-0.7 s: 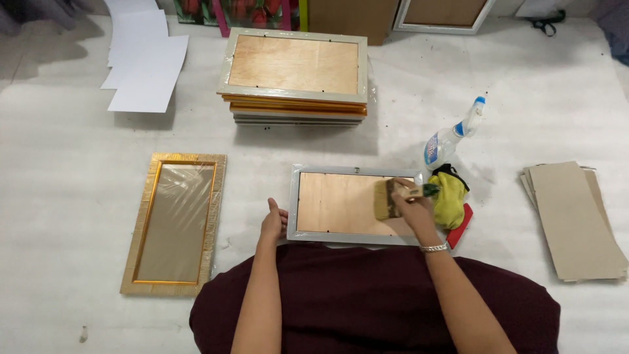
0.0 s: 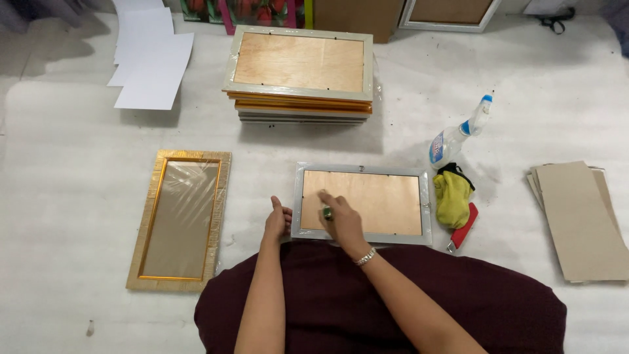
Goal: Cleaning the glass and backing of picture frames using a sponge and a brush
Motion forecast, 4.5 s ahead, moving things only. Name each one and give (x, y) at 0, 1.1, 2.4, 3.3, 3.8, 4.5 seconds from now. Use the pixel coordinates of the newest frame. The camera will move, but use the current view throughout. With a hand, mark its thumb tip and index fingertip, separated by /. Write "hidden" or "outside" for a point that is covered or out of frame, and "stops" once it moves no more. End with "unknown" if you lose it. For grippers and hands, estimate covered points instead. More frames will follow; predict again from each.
wide wooden brush with green-tipped handle: (326, 208) (416, 220) (429, 201) (394, 202) (367, 208) (345, 214)
left hand: (272, 198)/(293, 214) (277, 197)/(293, 207) (293, 199)/(277, 194) (295, 196)/(269, 191) stops
right hand: (322, 212)/(319, 195) (411, 224)/(412, 207) (422, 208)/(427, 196) (391, 204)/(391, 195) (362, 210)/(361, 200) (340, 220)/(339, 208)

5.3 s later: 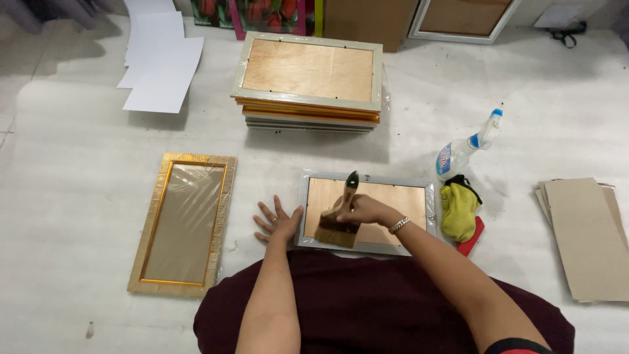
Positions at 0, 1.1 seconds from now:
wide wooden brush with green-tipped handle: (341, 215) (326, 214)
left hand: (301, 204)/(275, 198) (287, 200)/(274, 198)
right hand: (338, 220)/(339, 210) (323, 217)/(323, 204)

